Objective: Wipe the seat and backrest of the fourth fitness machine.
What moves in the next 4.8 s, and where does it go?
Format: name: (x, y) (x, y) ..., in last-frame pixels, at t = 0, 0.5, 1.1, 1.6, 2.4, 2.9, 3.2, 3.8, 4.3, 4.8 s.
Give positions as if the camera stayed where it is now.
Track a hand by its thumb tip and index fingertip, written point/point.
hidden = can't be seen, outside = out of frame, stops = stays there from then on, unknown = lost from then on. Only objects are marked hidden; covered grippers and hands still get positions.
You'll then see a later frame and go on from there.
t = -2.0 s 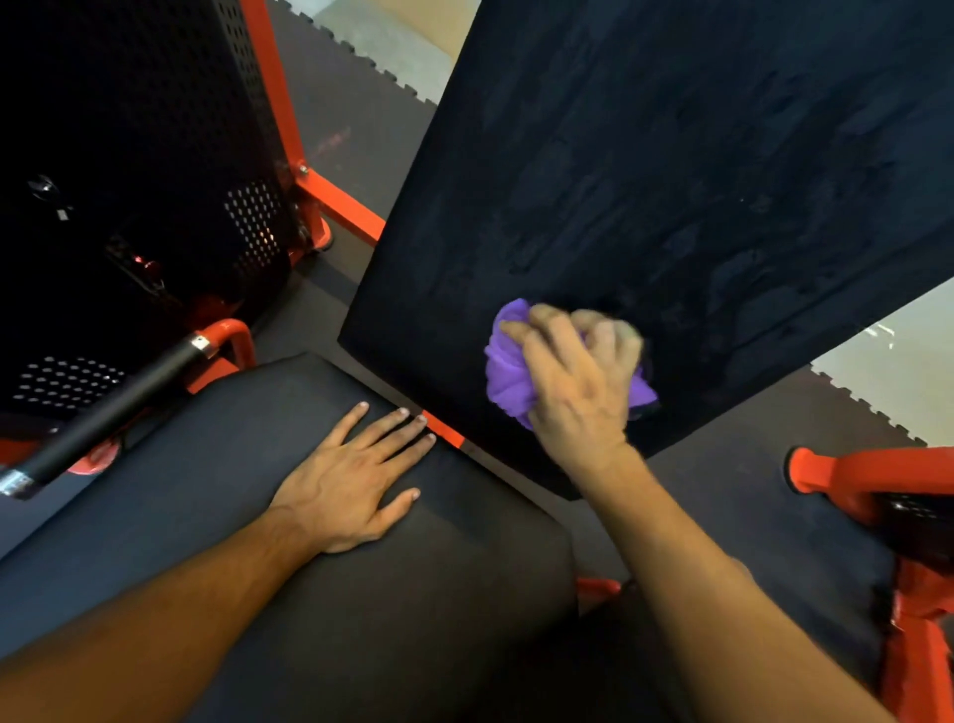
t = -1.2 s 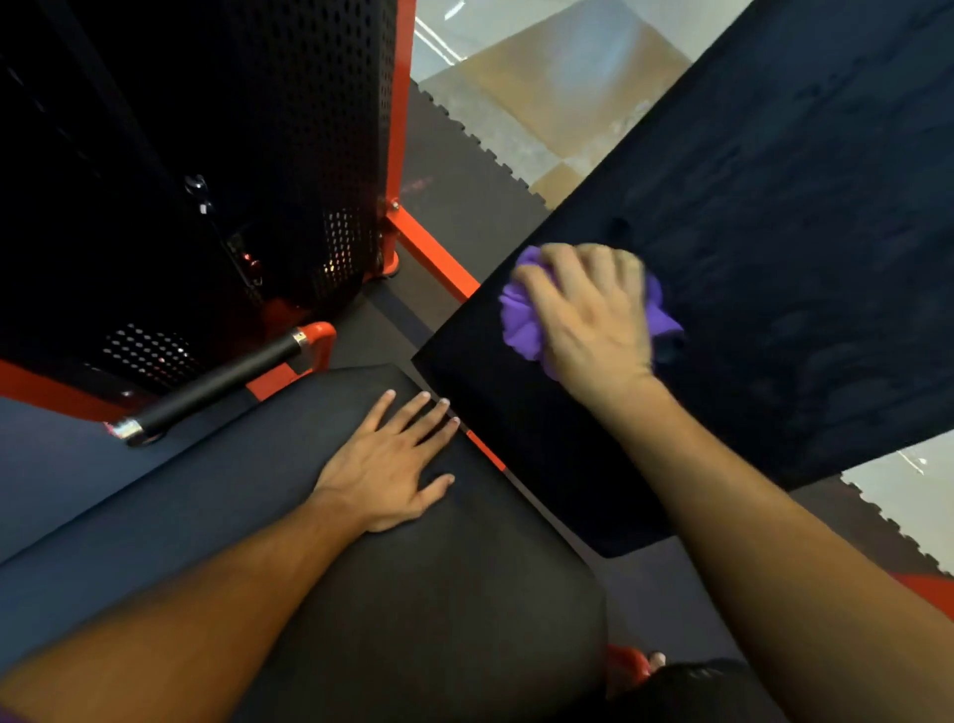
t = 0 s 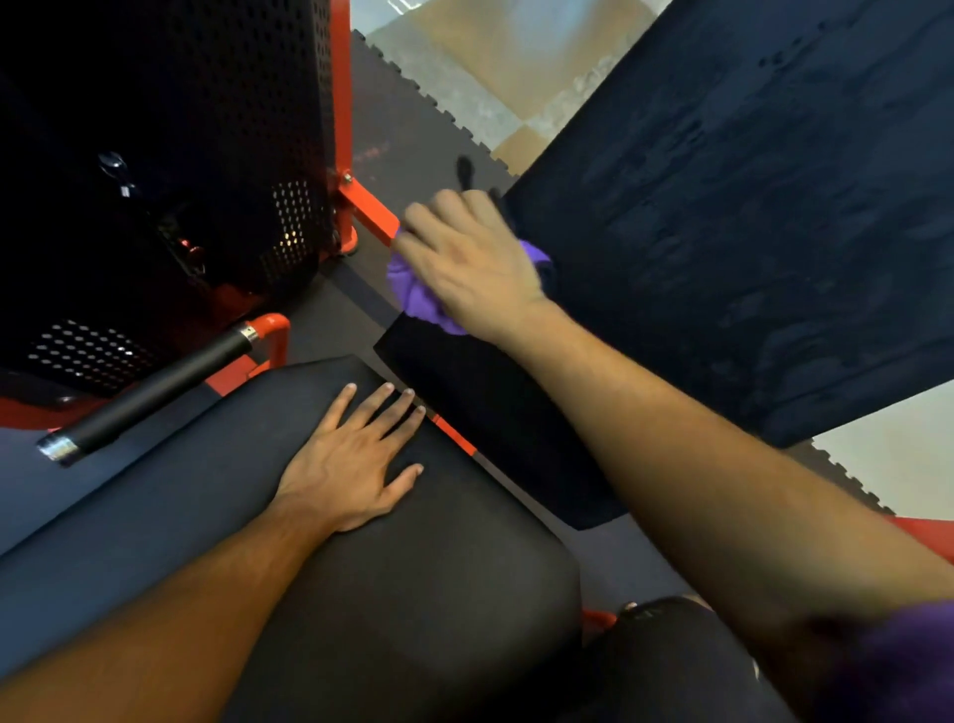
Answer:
purple and dark gray cleaning cloth: (455, 280) (680, 521) outside (868, 607) (821, 411) (822, 418) (820, 406) (878, 475) (706, 226) (776, 232)
left hand: (417, 464)/(415, 406) (420, 468)/(412, 412) (893, 677)/(856, 643) (713, 297)/(768, 183) (696, 285)/(764, 193) (696, 286)/(767, 192) (692, 285)/(760, 193) (665, 291)/(709, 192) (550, 368)/(542, 297) (550, 368)/(541, 300)
right hand: (438, 254)/(438, 250) (719, 503)/(701, 498) (950, 716)/(898, 665) (921, 606)/(929, 585) (802, 415)/(810, 368) (806, 411)/(790, 363) (782, 414)/(784, 353) (898, 511)/(881, 407) (644, 251)/(653, 159) (699, 248)/(734, 184)

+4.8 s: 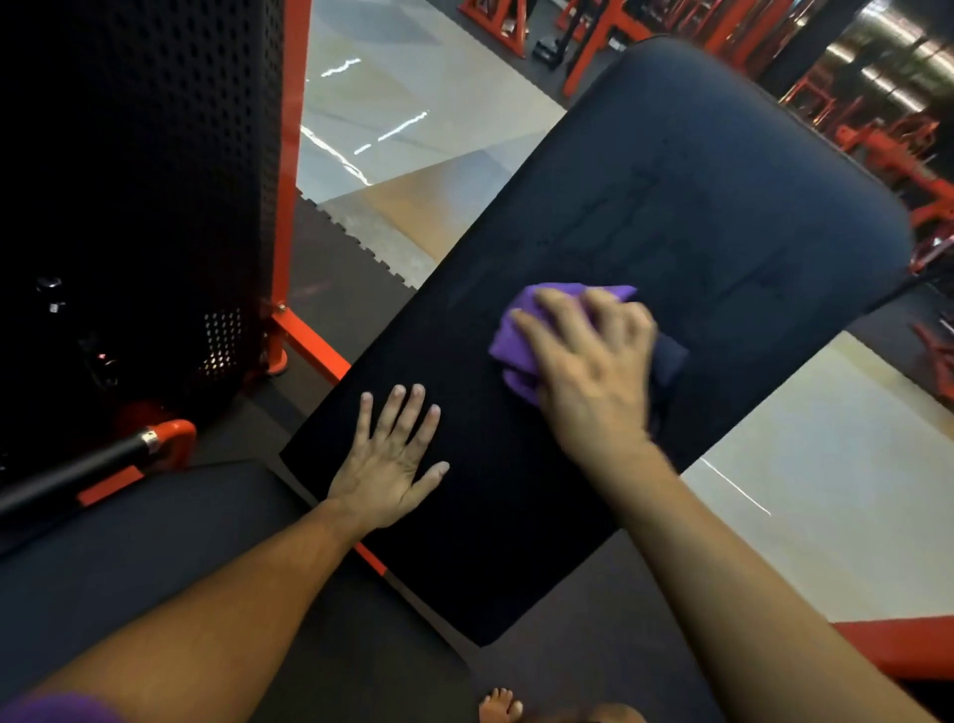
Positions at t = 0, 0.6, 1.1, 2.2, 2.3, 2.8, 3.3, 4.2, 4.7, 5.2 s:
purple and dark gray cleaning cloth: (574, 343) (494, 284) (494, 276) (704, 575) (744, 543) (839, 263) (849, 246) (724, 369) (811, 265) (700, 95)
left hand: (440, 461)/(428, 399) (439, 461)/(428, 404) (437, 464)/(428, 403) (598, 377)/(631, 308) (593, 344)/(630, 271) (563, 322)/(607, 252) (559, 324)/(604, 254) (559, 326)/(604, 256) (503, 378)/(545, 314) (506, 378)/(547, 319)
right hand: (527, 354)/(542, 311) (455, 315)/(456, 262) (450, 310)/(446, 274) (729, 593)/(722, 503) (791, 571)/(788, 463) (764, 275)/(842, 206) (804, 251)/(841, 178) (665, 388)/(696, 320) (775, 292)/(781, 215) (642, 120)/(630, 74)

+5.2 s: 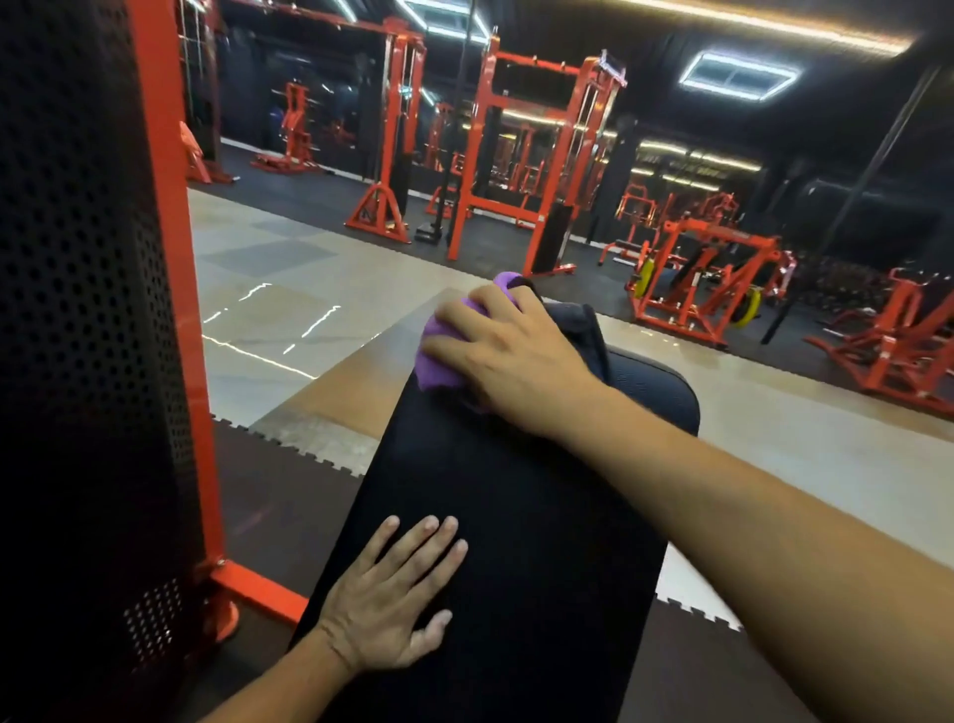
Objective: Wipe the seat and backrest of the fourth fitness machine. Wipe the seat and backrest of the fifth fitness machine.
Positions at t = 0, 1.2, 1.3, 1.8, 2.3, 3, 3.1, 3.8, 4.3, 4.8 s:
purple and dark gray cleaning cloth: (499, 340) (459, 449) (527, 450) (508, 491) (497, 451) outside outside hidden hidden hidden
left hand: (445, 601)/(460, 531) (445, 624)/(452, 553) (446, 626)/(453, 554) (444, 623)/(450, 553) (441, 626)/(447, 547) outside outside unknown
right hand: (466, 367)/(444, 340) (406, 468)/(401, 465) (488, 472)/(467, 455) (452, 519)/(443, 510) (453, 489)/(432, 476) outside outside unknown

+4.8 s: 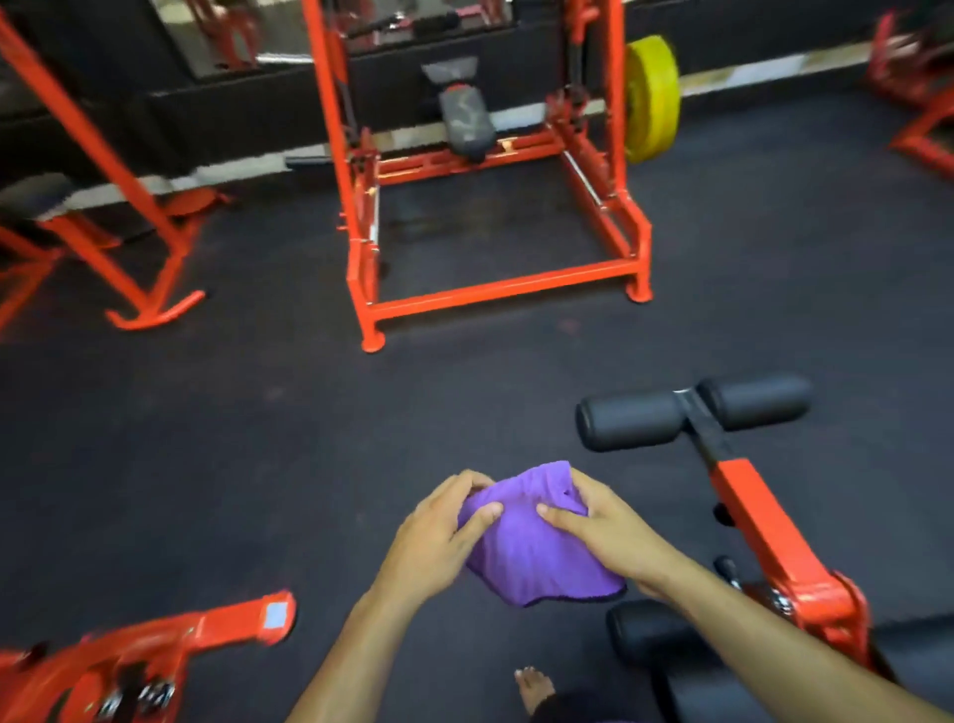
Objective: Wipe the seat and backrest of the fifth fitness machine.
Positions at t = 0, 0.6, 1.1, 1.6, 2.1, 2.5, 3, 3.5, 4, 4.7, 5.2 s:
purple and dark gray cleaning cloth: (537, 537) (692, 531) (829, 451) (787, 346) (785, 380) (793, 391) (770, 371) (777, 378) (812, 413) (741, 438) (753, 442)
left hand: (493, 504)/(489, 503) (572, 489)/(580, 463) (651, 412)/(654, 388) (711, 389)/(707, 355) (716, 414)/(724, 386) stops
right hand: (538, 507)/(529, 493) (705, 503)/(705, 480) (854, 424)/(857, 423) (779, 359)/(788, 357) (770, 379)/(781, 369) (783, 401)/(784, 375) (746, 364)/(755, 365) (768, 375)/(774, 367) (806, 416)/(814, 402) (766, 423)/(747, 416) (765, 436)/(760, 429)

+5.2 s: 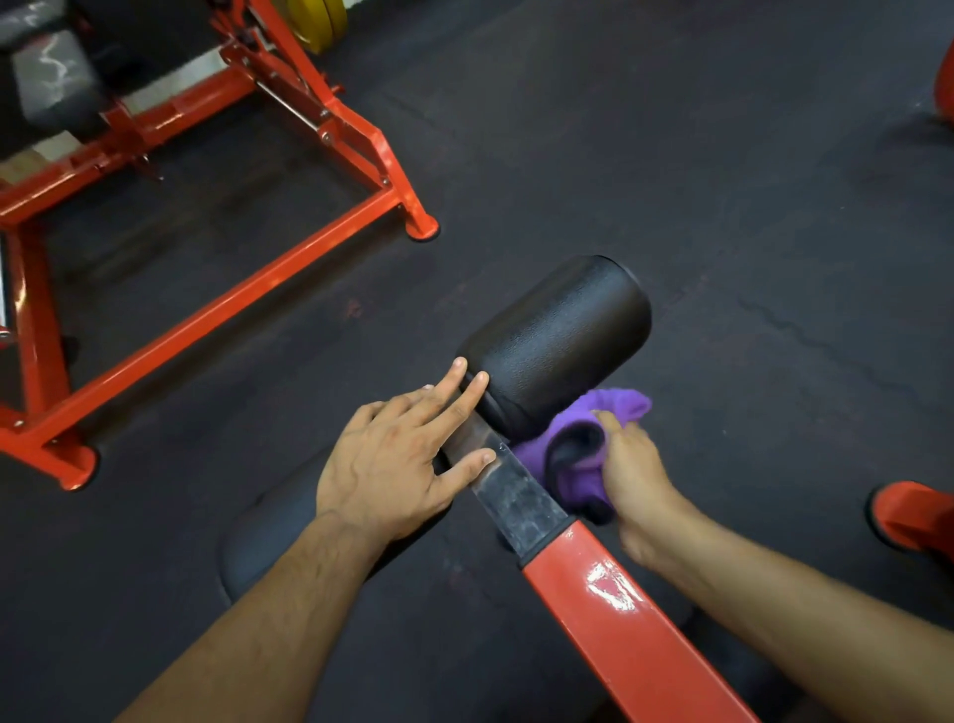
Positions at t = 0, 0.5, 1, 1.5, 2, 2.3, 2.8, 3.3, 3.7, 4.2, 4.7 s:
purple and dark gray cleaning cloth: (578, 444) (581, 475) (503, 271) (539, 280) (565, 261) (549, 267) (338, 477) (334, 477) (315, 438) (341, 495) (323, 480)
left hand: (485, 449)/(480, 374) (477, 446)/(478, 373) (478, 448)/(477, 375) (474, 447)/(472, 376) (480, 449)/(465, 375) (259, 566)/(229, 507) (223, 564)/(224, 516) (235, 588)/(221, 534) (254, 590)/(232, 541) (204, 579)/(213, 522) (212, 579)/(220, 521)
right hand: (593, 420)/(577, 411) (590, 474)/(566, 445) (483, 273)/(488, 282) (518, 307)/(552, 309) (543, 293)/(569, 280) (541, 293)/(568, 277) (282, 505)/(310, 470) (326, 544)/(317, 481) (290, 451)/(327, 450) (325, 549)/(308, 490) (279, 493)/(311, 466)

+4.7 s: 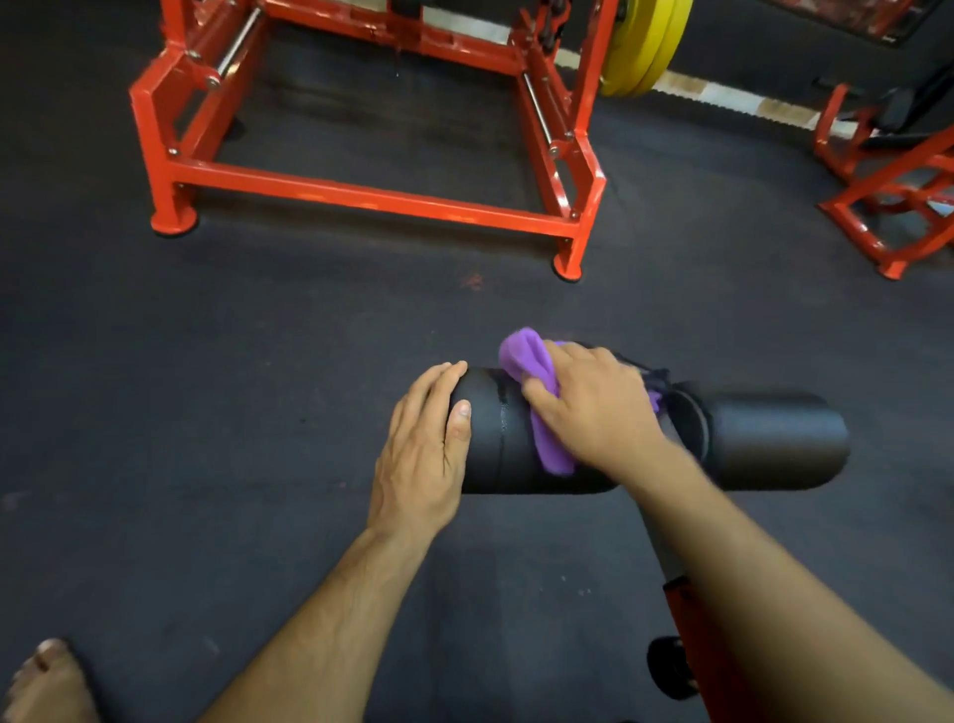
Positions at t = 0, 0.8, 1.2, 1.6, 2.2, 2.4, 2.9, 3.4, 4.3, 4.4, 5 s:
purple and dark gray cleaning cloth: (563, 397) (558, 407) (508, 406) (517, 393) (542, 409) (562, 382) (555, 340) (531, 364) (799, 475) (912, 559) outside
left hand: (454, 400)/(456, 363) (440, 406)/(433, 361) (432, 409)/(442, 376) (429, 406)/(433, 369) (429, 408)/(432, 370) (428, 401)/(430, 367) (424, 405)/(430, 365) (427, 410)/(431, 371) (563, 457)/(553, 382) (760, 577)/(750, 488) outside/(858, 698)
right hand: (536, 380)/(547, 379) (532, 388)/(538, 379) (490, 409)/(494, 375) (480, 374)/(499, 364) (507, 409)/(523, 379) (522, 360)/(538, 350) (539, 314)/(559, 327) (523, 354)/(541, 363) (833, 452)/(803, 424) outside/(934, 524) outside/(667, 675)

